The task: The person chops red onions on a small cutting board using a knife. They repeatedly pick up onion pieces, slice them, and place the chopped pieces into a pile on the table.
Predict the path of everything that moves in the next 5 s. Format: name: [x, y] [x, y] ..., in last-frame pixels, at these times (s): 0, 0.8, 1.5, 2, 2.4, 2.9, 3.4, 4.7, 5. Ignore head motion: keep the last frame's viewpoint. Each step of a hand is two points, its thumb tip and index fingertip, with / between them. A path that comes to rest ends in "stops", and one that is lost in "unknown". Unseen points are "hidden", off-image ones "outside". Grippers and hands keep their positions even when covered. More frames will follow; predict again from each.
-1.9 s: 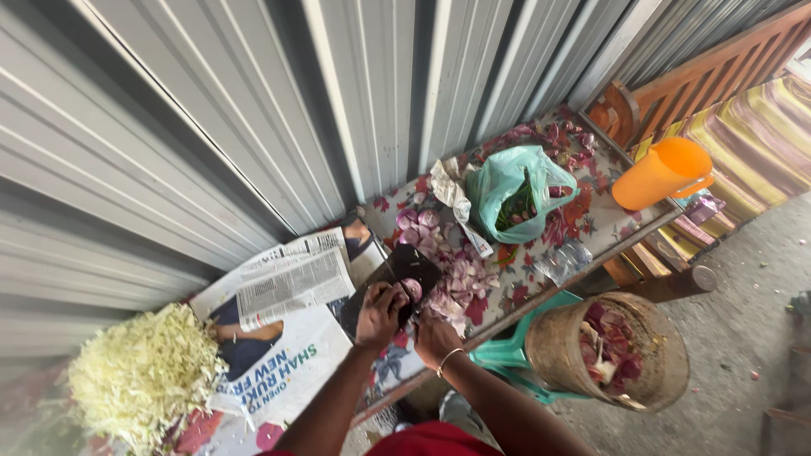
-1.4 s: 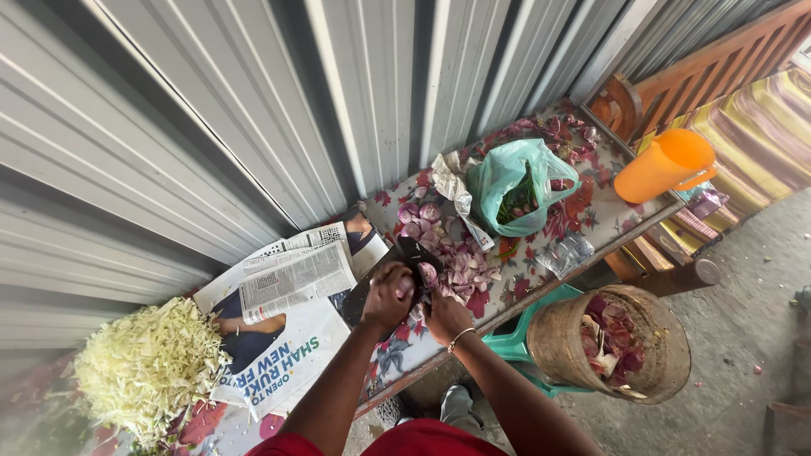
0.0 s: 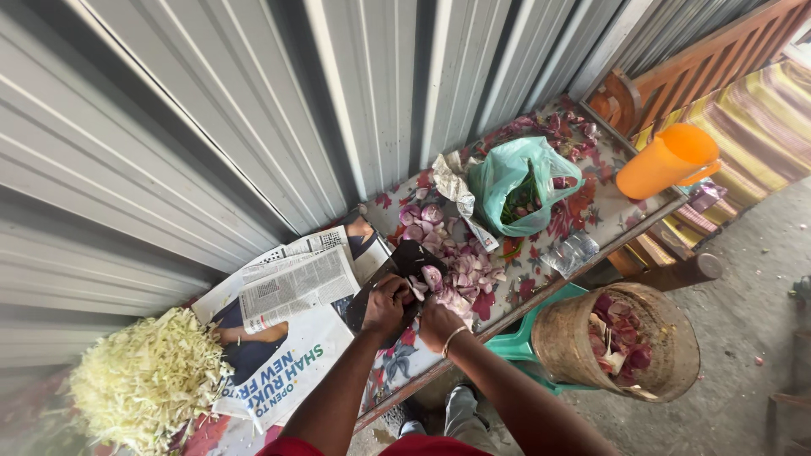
kitchen knife: [407, 284] [407, 282] [402, 271] [408, 293] [404, 291] [404, 289] [416, 312] [415, 287] [417, 288]
red onion half: [432, 276] [432, 276] [432, 276] [432, 276] [432, 276] [432, 276] [435, 260] [410, 291] [411, 293]
left hand: [398, 294]/[405, 286] [401, 291]/[405, 288] [406, 292]/[407, 287] [401, 298]/[403, 291] [400, 299]/[404, 292] [402, 287]/[401, 284] [448, 274]/[441, 253] [416, 293]/[415, 285] [415, 292]/[415, 284]

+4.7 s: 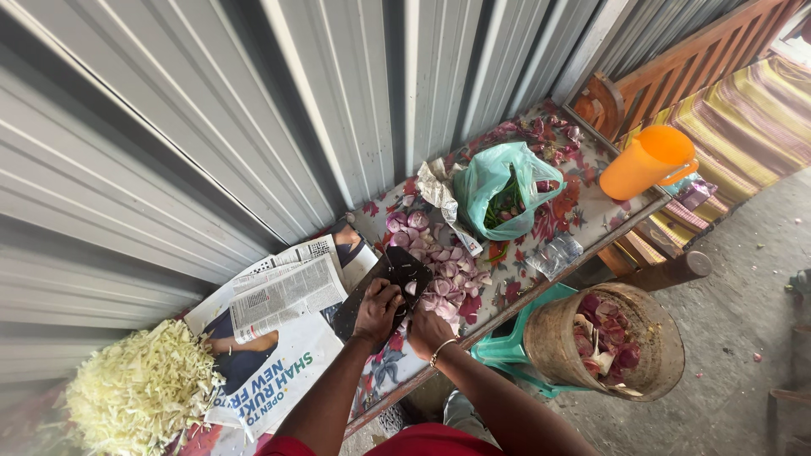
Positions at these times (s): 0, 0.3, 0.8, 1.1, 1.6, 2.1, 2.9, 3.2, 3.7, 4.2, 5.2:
kitchen knife: [399, 291] [402, 292] [405, 294] [397, 284] [418, 283] [415, 289] [400, 287] [401, 289] [393, 282] [406, 292] [390, 289]
left hand: [400, 297]/[399, 289] [398, 296]/[399, 288] [399, 298]/[400, 289] [400, 301]/[397, 292] [402, 299]/[398, 288] [400, 303]/[401, 293] [391, 304]/[398, 295] [395, 301]/[397, 294] [394, 299]/[396, 295] [393, 299]/[395, 297] [381, 301]/[385, 294]
right hand: [411, 321]/[421, 317] [409, 324]/[414, 316] [413, 332]/[421, 314] [414, 335]/[426, 326] [426, 321]/[439, 314] [423, 327]/[435, 321] [411, 324]/[421, 312] [412, 326]/[417, 314] [407, 325]/[418, 317] [410, 320]/[419, 305] [403, 325]/[414, 314]

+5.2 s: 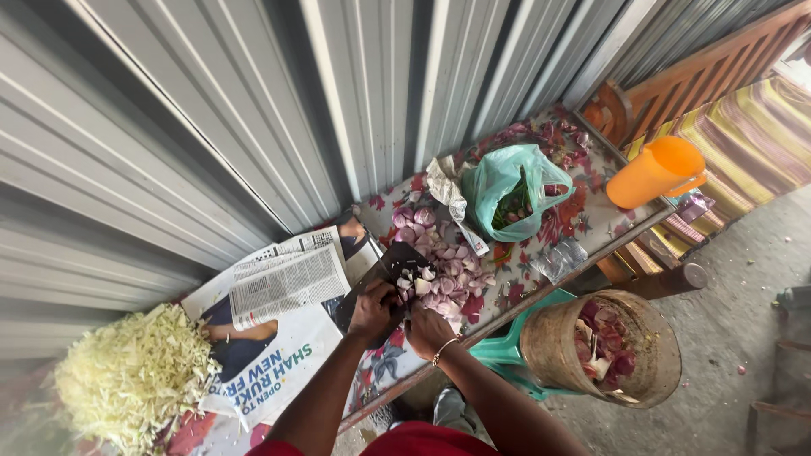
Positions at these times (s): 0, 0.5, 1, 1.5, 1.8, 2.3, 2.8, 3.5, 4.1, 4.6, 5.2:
kitchen knife: [395, 286] [387, 275] [422, 280] [489, 275] [492, 278] [479, 273] [412, 269] [408, 292] [424, 289] [412, 291] [402, 298]
peeled red onion: hidden hidden hidden [409, 226] [414, 226] [407, 260] [400, 273] [395, 285] [401, 300] [396, 293] [393, 288]
left hand: [389, 298]/[393, 291] [391, 298]/[395, 294] [406, 299]/[403, 290] [433, 240]/[410, 219] [434, 249]/[425, 227] [427, 272]/[401, 245] [399, 289]/[385, 273] [398, 297]/[392, 276] [403, 305]/[408, 294] [391, 294]/[391, 287] [385, 292]/[389, 284]
right hand: [407, 323]/[418, 313] [404, 323]/[411, 319] [431, 317]/[440, 310] [480, 316]/[485, 320] [492, 321]/[493, 320] [483, 321]/[487, 321] [415, 294]/[428, 285] [413, 322]/[425, 318] [430, 333]/[438, 329] [414, 333]/[413, 322] [408, 327]/[411, 309]

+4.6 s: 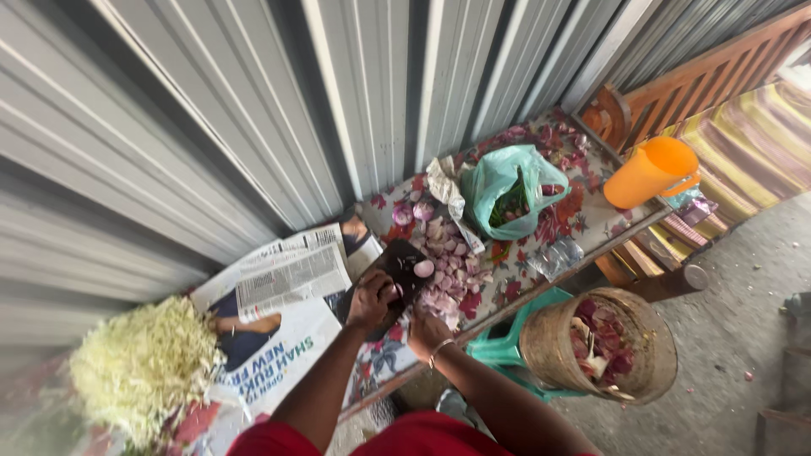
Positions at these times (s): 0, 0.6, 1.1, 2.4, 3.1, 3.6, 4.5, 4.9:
kitchen knife: [409, 290] [399, 295] [390, 282] [397, 289] [392, 296] [393, 302] [391, 300] [407, 284]

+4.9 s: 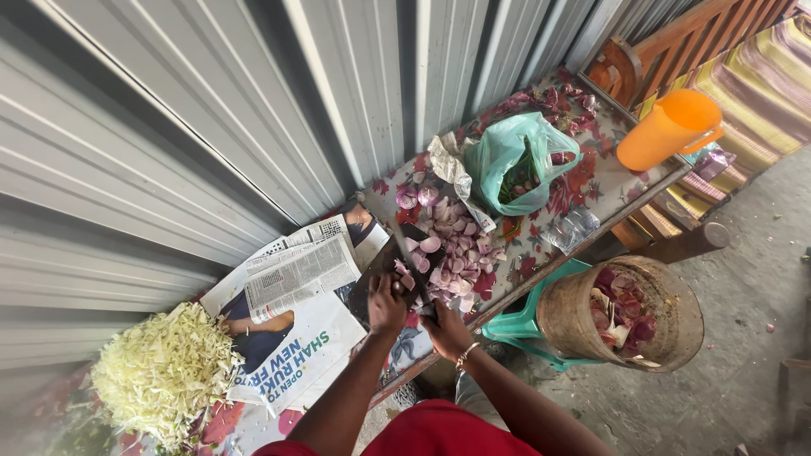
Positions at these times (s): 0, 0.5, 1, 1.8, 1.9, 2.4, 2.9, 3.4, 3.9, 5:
kitchen knife: [413, 271] [425, 291] [437, 280] [412, 284] [415, 281] [410, 282] [423, 257] [404, 274] [456, 255] [437, 268]
red onion half: [430, 244] [432, 244] [402, 278] [402, 279] [402, 278] [401, 283] [398, 280] [399, 279] hidden hidden
peeled red onion: [428, 195] [428, 195] [428, 195] [428, 195] [428, 195] [428, 195] [428, 195] [428, 195] [428, 195] [383, 269]
left hand: [396, 285]/[398, 278] [439, 251]/[450, 231] [412, 280]/[405, 272] [397, 281]/[402, 275] [397, 280]/[402, 275] [397, 280]/[401, 275] [402, 277]/[404, 272] [397, 281]/[400, 275] [427, 265]/[431, 257] [398, 285]/[378, 259]
right hand: [420, 318]/[429, 315] [432, 320]/[439, 308] [444, 304]/[452, 296] [412, 309]/[429, 299] [411, 311]/[430, 300] [418, 313]/[431, 301] [429, 297]/[443, 290] [417, 305]/[423, 294] [458, 292]/[470, 288] [443, 310]/[451, 306]

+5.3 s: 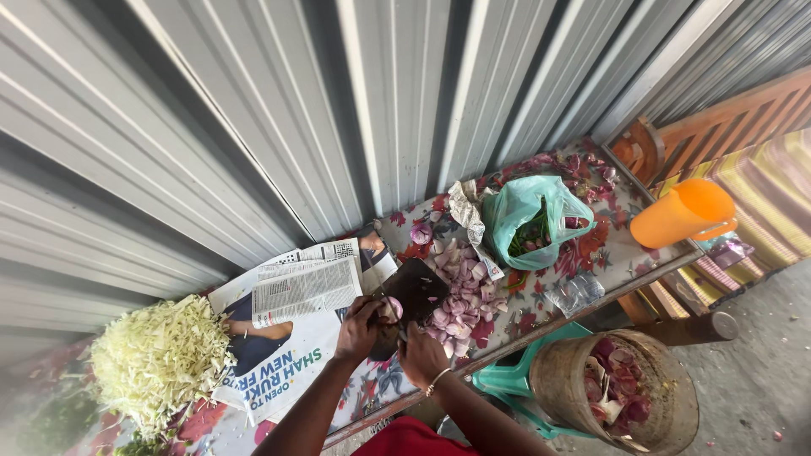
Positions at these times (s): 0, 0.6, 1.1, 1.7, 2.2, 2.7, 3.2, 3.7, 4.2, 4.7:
kitchen knife: [393, 315] [400, 328] [421, 295] [417, 310] [412, 311] [405, 299] [410, 319] [409, 320] [413, 314] [407, 313]
peeled red onion: [389, 309] [383, 318] [402, 319] [410, 315] [401, 314] [392, 315] [392, 313] [394, 313] [399, 303] [400, 309]
left hand: [377, 319]/[378, 301] [381, 315]/[377, 302] [407, 320]/[408, 307] [407, 309]/[410, 301] [397, 312]/[404, 303] [395, 310]/[401, 303] [395, 308]/[399, 304] [403, 309]/[400, 302] [398, 308]/[399, 302] [396, 311]/[400, 305]
right hand: [401, 340]/[411, 336] [408, 369]/[418, 363] [428, 334]/[441, 329] [424, 334]/[432, 317] [419, 338]/[423, 334] [411, 336]/[422, 330] [413, 357]/[417, 335] [413, 345]/[423, 339] [414, 339]/[422, 330] [412, 341]/[419, 320]

